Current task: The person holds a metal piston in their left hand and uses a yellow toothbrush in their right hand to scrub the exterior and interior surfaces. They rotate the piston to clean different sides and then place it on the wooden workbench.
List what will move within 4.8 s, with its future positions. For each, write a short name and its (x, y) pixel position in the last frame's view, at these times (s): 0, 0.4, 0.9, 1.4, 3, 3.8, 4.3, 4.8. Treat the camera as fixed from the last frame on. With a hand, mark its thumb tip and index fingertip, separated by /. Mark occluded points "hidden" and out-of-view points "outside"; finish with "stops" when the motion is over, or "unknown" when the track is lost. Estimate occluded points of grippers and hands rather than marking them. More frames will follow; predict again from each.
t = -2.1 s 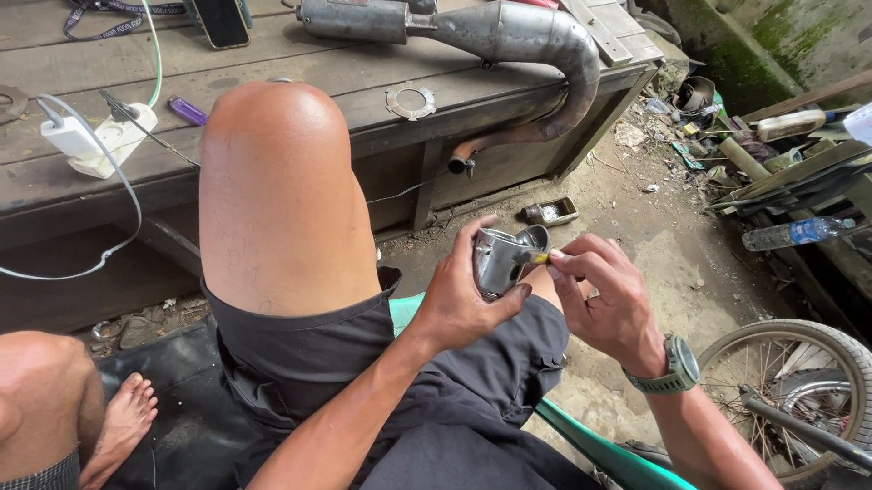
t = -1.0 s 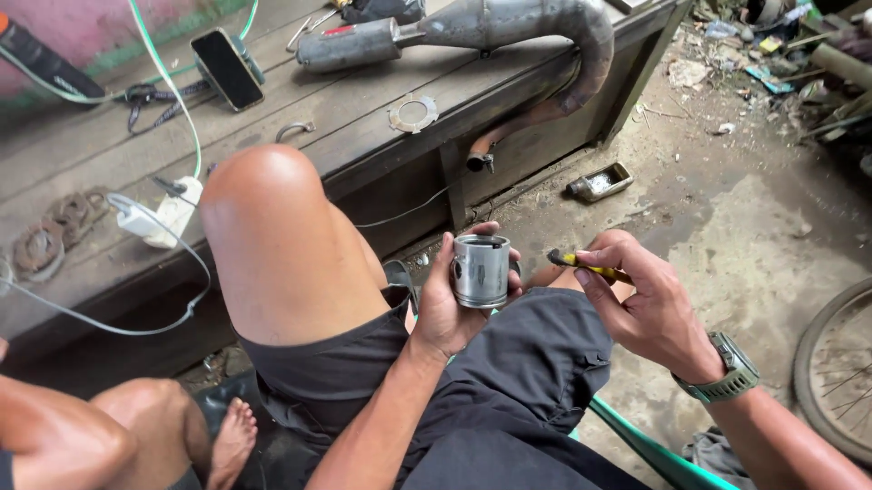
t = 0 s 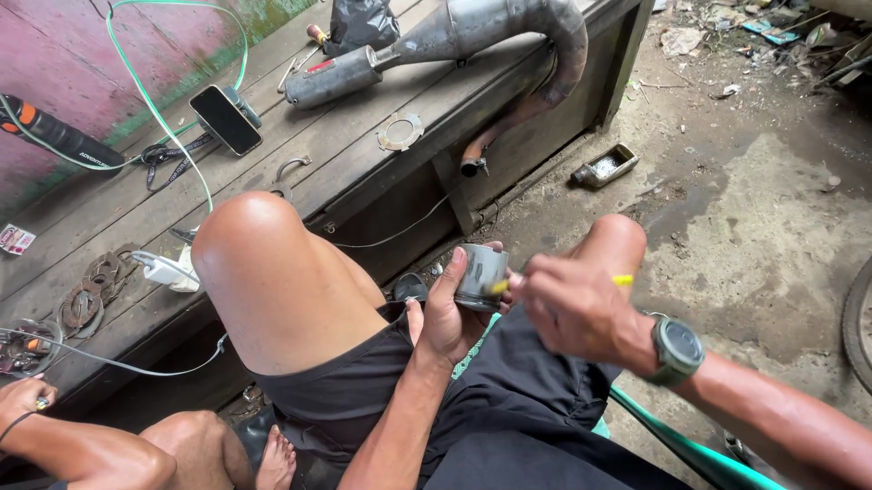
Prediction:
metal piston: (481, 276) (481, 277) (478, 275) (465, 288) (472, 144) (455, 167) (414, 59) (424, 64)
yellow toothbrush: (545, 283) (545, 268) (537, 272) (510, 305) (575, 163) (745, 130) (592, 11) outside
left hand: (458, 251)/(498, 246) (460, 252)/(496, 247) (457, 252)/(483, 250) (452, 262)/(465, 273) (431, 118)/(479, 119) (426, 145)/(461, 145) (381, 42)/(422, 49) (401, 31)/(427, 53)
right hand: (525, 303)/(532, 309) (525, 277)/(537, 286) (510, 283)/(519, 286) (505, 312)/(498, 303) (572, 182)/(582, 133) (721, 122)/(727, 112) unknown

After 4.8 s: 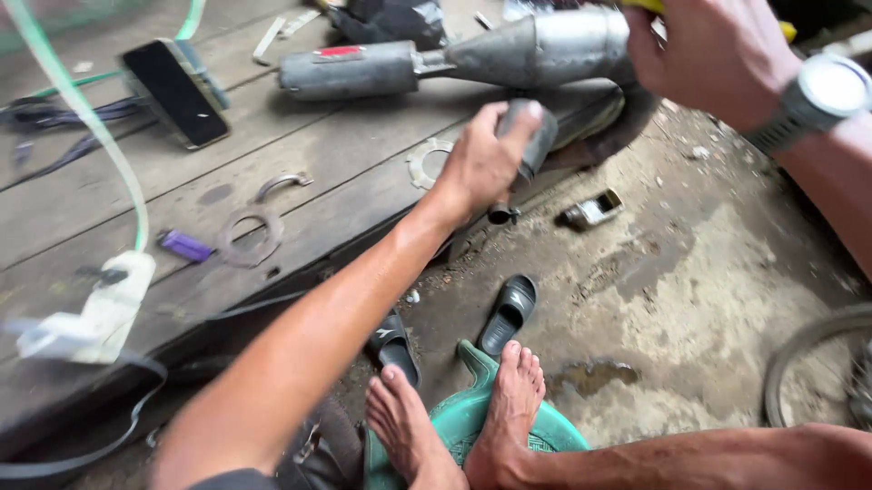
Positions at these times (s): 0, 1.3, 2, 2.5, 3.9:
metal piston: (531, 139) (566, 337) (443, 265) (445, 293) (480, 267)
yellow toothbrush: (668, 8) outside (595, 120) (499, 278) (516, 269)
left hand: (533, 102)/(520, 114) (609, 340)/(547, 243) (425, 222)/(445, 236) (431, 267)/(438, 255) (252, 125)/(184, 108)
right hand: (631, 10)/(644, 11) outside (587, 146)/(586, 104) (472, 343)/(463, 252) (481, 303)/(504, 243)

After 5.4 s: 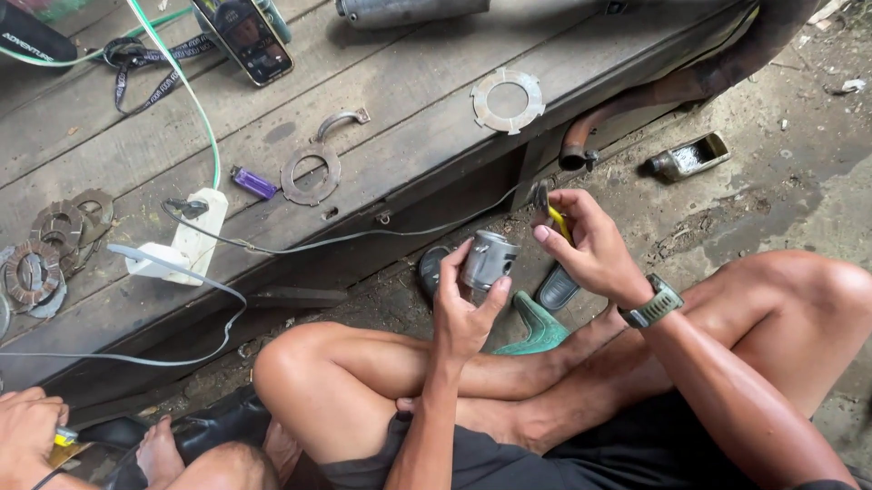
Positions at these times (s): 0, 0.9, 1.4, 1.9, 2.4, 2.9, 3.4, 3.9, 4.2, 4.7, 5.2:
metal piston: (488, 261) (505, 264) (505, 264) (495, 281) (485, 298) (507, 268) (510, 269) (511, 270) (494, 264) (475, 257) (476, 260)
yellow toothbrush: (557, 222) (540, 249) (539, 245) (542, 264) (528, 272) (542, 251) (544, 251) (546, 253) (549, 234) (532, 254) (527, 277)
left hand: (511, 284)/(470, 241) (513, 296)/(478, 250) (514, 295)/(479, 250) (485, 328)/(445, 272) (474, 355)/(436, 284) (499, 307)/(466, 256) (507, 303)/(470, 249) (519, 304)/(480, 253) (503, 297)/(467, 250) (488, 288)/(448, 245) (490, 289)/(452, 252)
right hand: (542, 232)/(546, 199) (520, 260)/(516, 218) (523, 261)/(519, 213) (519, 297)/(522, 208) (522, 308)/(517, 205) (536, 287)/(530, 199) (539, 280)/(533, 203) (533, 267)/(525, 208) (549, 237)/(546, 192) (526, 262)/(527, 255) (508, 283)/(515, 287)

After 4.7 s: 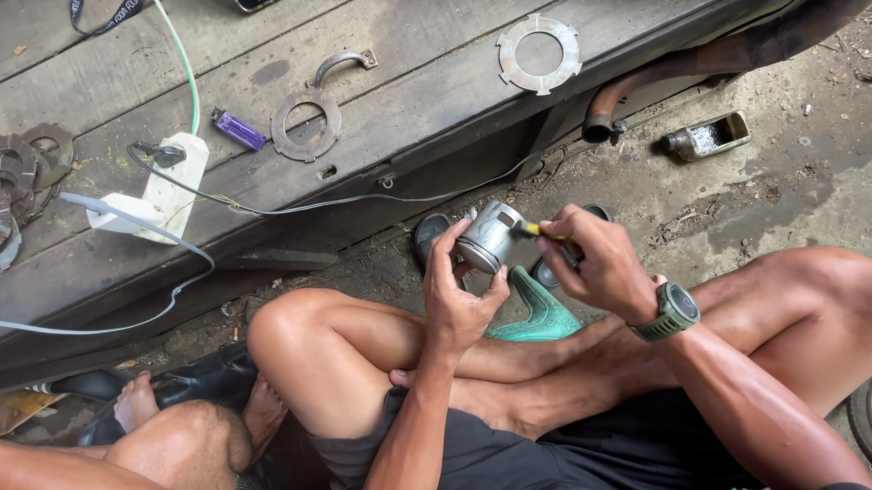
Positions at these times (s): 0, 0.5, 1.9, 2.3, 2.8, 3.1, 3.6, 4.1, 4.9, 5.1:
metal piston: (490, 235) (490, 238) (530, 247) (530, 247) (508, 241) (521, 243) (519, 245) (523, 244) (493, 236) (494, 239)
yellow toothbrush: (552, 235) (546, 261) (568, 229) (567, 228) (578, 218) (559, 234) (558, 233) (558, 232) (554, 249) (559, 232)
left hand: (502, 271)/(461, 221) (503, 271)/(464, 228) (536, 288)/(492, 237) (531, 285)/(489, 240) (498, 270)/(476, 243) (509, 274)/(493, 249) (532, 277)/(486, 231) (533, 277)/(490, 236) (501, 266)/(467, 235) (504, 268)/(470, 237)
right hand: (544, 244)/(546, 237) (524, 267)/(531, 272) (553, 244)/(562, 183) (553, 239)/(560, 182) (560, 221)/(567, 176) (542, 241)/(544, 185) (541, 238)/(547, 189) (540, 235)/(545, 189) (529, 255)/(536, 255) (540, 234)/(550, 239)

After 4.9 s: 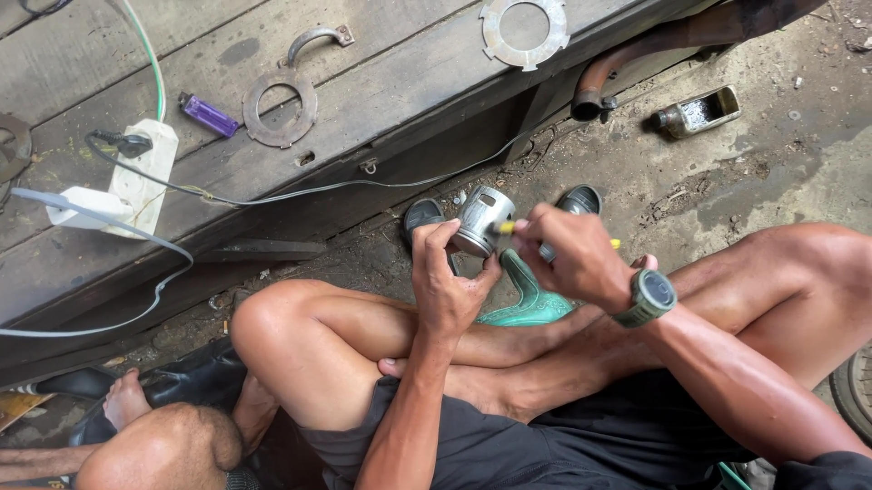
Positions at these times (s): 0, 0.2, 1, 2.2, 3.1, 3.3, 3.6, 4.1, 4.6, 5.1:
metal piston: (482, 222) (483, 225) (480, 226) (505, 233) (481, 226) stops
yellow toothbrush: (545, 234) (550, 216) (543, 239) (551, 212) (545, 228) (538, 235) (541, 224) (533, 243) (545, 219) (532, 249)
left hand: (491, 253)/(455, 223) (494, 255)/(458, 224) (491, 258)/(452, 227) (513, 269)/(476, 226) (489, 255)/(459, 224) stops
right hand: (520, 241)/(527, 241) (530, 219)/(541, 224) (516, 239)/(526, 246) (532, 217)/(540, 171) (525, 231)/(529, 235) (522, 236)/(526, 241) (522, 232)/(532, 236) (510, 249)/(517, 249) (529, 218)/(538, 222) (507, 253)/(519, 261)

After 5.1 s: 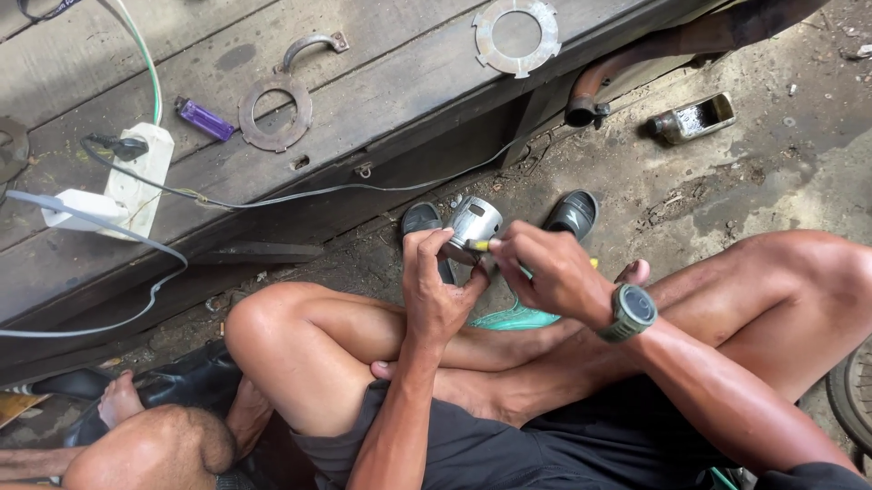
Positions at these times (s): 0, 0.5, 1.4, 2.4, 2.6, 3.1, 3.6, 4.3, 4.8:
yellow toothbrush: (523, 253) (534, 234) (536, 224) (534, 228) (529, 234) (524, 244) (529, 225) (534, 224) (523, 243)
right hand: (499, 257)/(511, 265) (514, 237)/(521, 245) (519, 224)/(528, 231) (517, 231)/(524, 239) (513, 237)/(517, 244) (506, 248)/(508, 255) (515, 226)/(520, 233) (517, 224)/(524, 233) (506, 244)/(511, 253)

